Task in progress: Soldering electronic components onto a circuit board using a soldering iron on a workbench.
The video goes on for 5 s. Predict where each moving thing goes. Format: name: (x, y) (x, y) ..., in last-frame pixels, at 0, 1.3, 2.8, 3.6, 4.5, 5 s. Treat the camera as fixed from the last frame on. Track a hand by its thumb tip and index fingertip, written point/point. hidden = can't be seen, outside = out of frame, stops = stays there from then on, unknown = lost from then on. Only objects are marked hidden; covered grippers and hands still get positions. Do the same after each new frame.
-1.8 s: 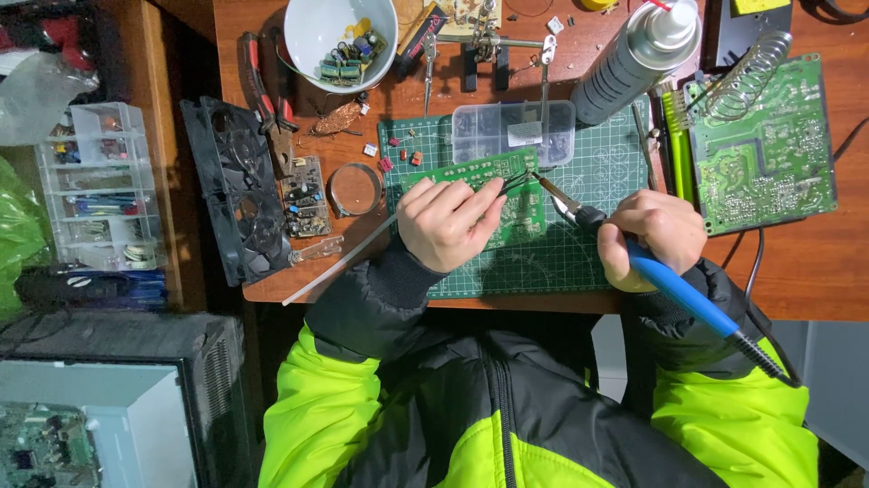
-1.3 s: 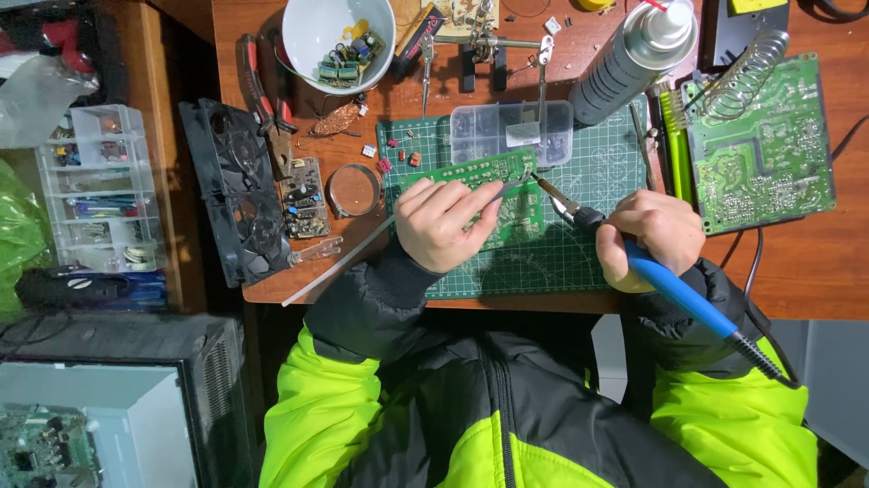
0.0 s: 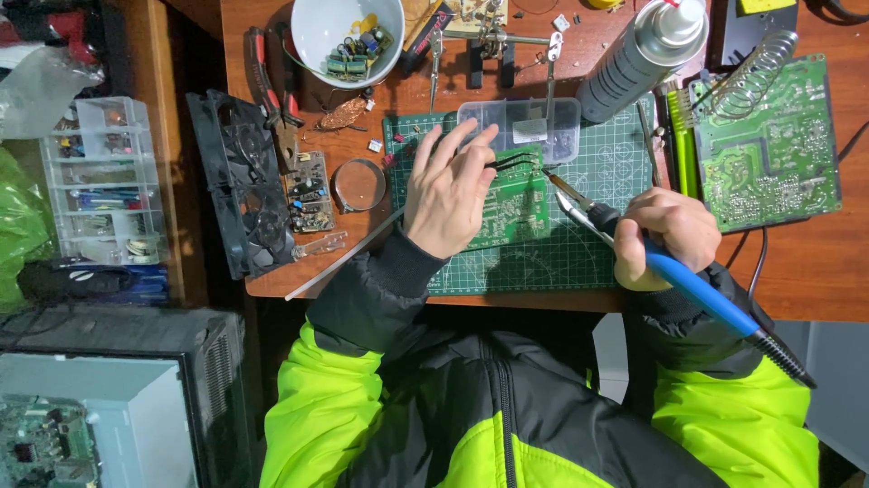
blue soldering iron: (665, 266) (664, 264) (658, 266) (647, 276) (651, 273) (650, 268)
left hand: (488, 168)/(492, 151) (489, 173)/(486, 171) (488, 175)/(497, 154) stops
right hand: (629, 219)/(634, 230) (626, 218)/(630, 229) (619, 220)/(624, 228) (611, 229)/(611, 236) (612, 228)/(610, 233) (612, 222)/(609, 230)

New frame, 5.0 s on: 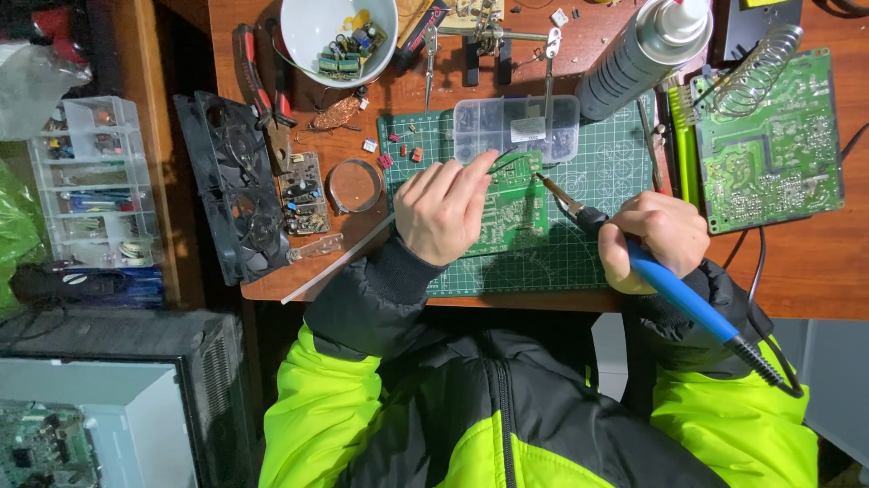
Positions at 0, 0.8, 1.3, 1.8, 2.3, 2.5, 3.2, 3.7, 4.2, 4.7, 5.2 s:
blue soldering iron: (650, 270) (659, 268) (670, 273) (674, 268) (679, 265) (679, 266) (680, 270) (673, 268) (673, 267) (673, 268) (664, 269)
black curved tweezers: (497, 164) (492, 176) (490, 177) (490, 180) (499, 195) (499, 196) (496, 217) stops
left hand: (485, 179)/(496, 151) (490, 188)/(492, 171) (490, 182)/(489, 174) (503, 191)/(470, 191) (518, 244)/(480, 193) (516, 237)/(482, 197) (517, 231)/(481, 205) stops
right hand: (612, 222)/(610, 230) (616, 216)/(624, 238) (628, 227)/(633, 233) (634, 216)/(641, 227) (639, 214)/(641, 226) (642, 218)/(644, 228) (643, 220)/(648, 233) (634, 219)/(638, 230) (633, 217)/(638, 231) (634, 218)/(639, 228) (627, 222)/(632, 229)

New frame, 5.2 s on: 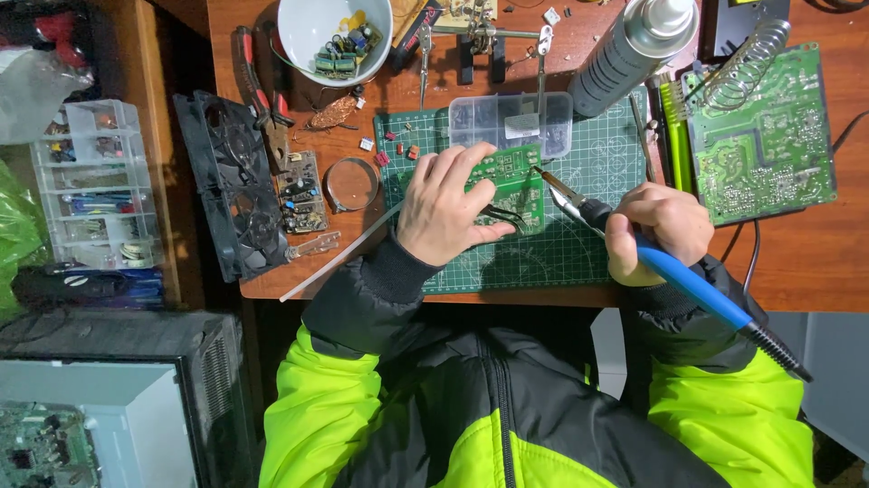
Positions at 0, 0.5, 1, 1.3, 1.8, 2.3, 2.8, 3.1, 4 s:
blue soldering iron: (659, 262) (657, 263) (649, 269) (628, 282) (621, 282) (618, 282) (653, 272) (649, 268) (659, 271)
right hand: (621, 216)/(626, 223) (615, 216)/(622, 224) (609, 226)/(616, 232) (589, 238)/(593, 240) (583, 236)/(589, 239) (581, 237)/(587, 241) (615, 224)/(614, 230) stops

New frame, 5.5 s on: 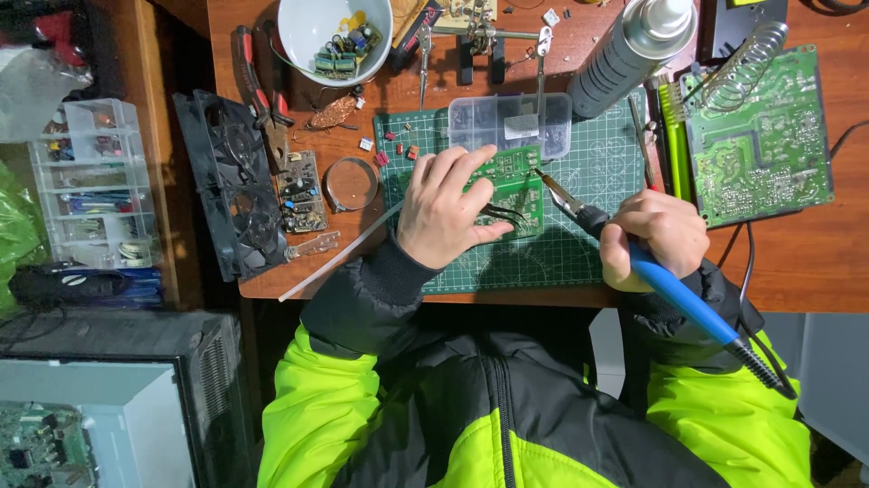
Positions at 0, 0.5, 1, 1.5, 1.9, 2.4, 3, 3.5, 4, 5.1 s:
blue soldering iron: (650, 272) (644, 275) (640, 275) (651, 279) (660, 273) (660, 271) (660, 270) (651, 267) (648, 266) (629, 280)
right hand: (610, 223)/(610, 231) (605, 225)/(604, 230) (606, 230)/(605, 232) (614, 228)/(614, 232) (621, 223)/(619, 230) (623, 218)/(623, 228) (622, 222)/(627, 228) (612, 220)/(616, 229) (610, 218)/(609, 228) (592, 236)/(595, 238)

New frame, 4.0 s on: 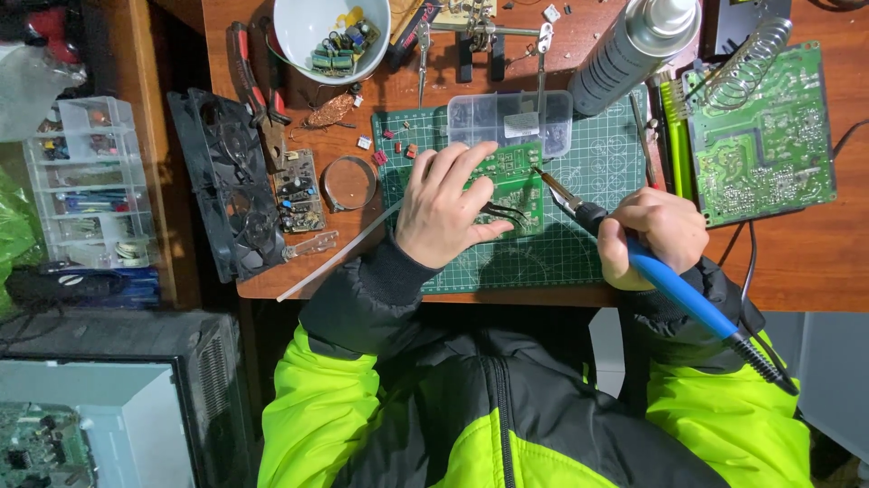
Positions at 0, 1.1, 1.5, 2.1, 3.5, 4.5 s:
blue soldering iron: (649, 266) (631, 280) (626, 280) (634, 280) (626, 279) (647, 264)
right hand: (611, 217)/(610, 227) (593, 235)/(596, 237) (591, 233)/(594, 237) (601, 232)/(603, 236) (593, 232)/(596, 237) (610, 212)/(608, 226)

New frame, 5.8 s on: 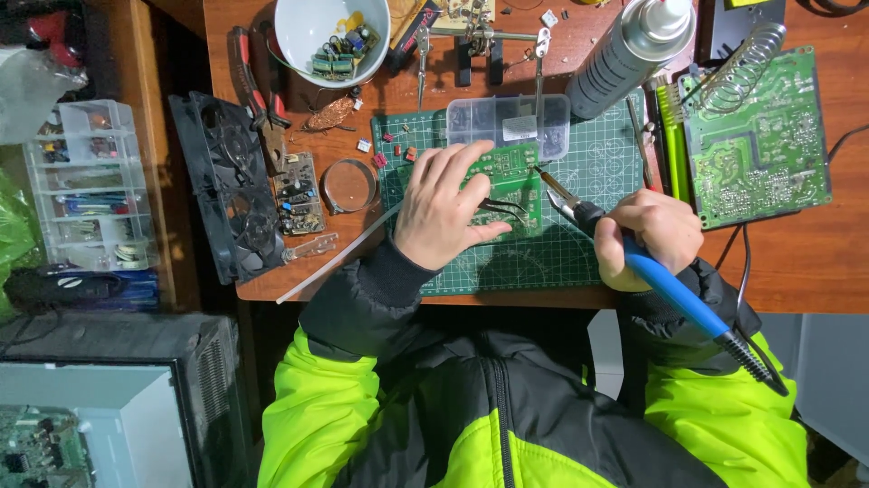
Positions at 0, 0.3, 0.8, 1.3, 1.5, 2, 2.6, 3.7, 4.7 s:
blue soldering iron: (645, 267) (646, 268) (643, 266) (676, 262) (677, 259) (675, 256) (675, 258) (676, 260) (637, 282)
black curved tweezers: (489, 205) (489, 204) (490, 205) (492, 212) (493, 213) (494, 215) stops
right hand: (608, 215)/(610, 229) (608, 216)/(611, 233) (608, 214)/(606, 229) (641, 210)/(640, 218) (643, 207)/(640, 217) (639, 204)/(638, 218) (638, 206)/(637, 218) (640, 209)/(640, 221) (597, 236)/(601, 241)

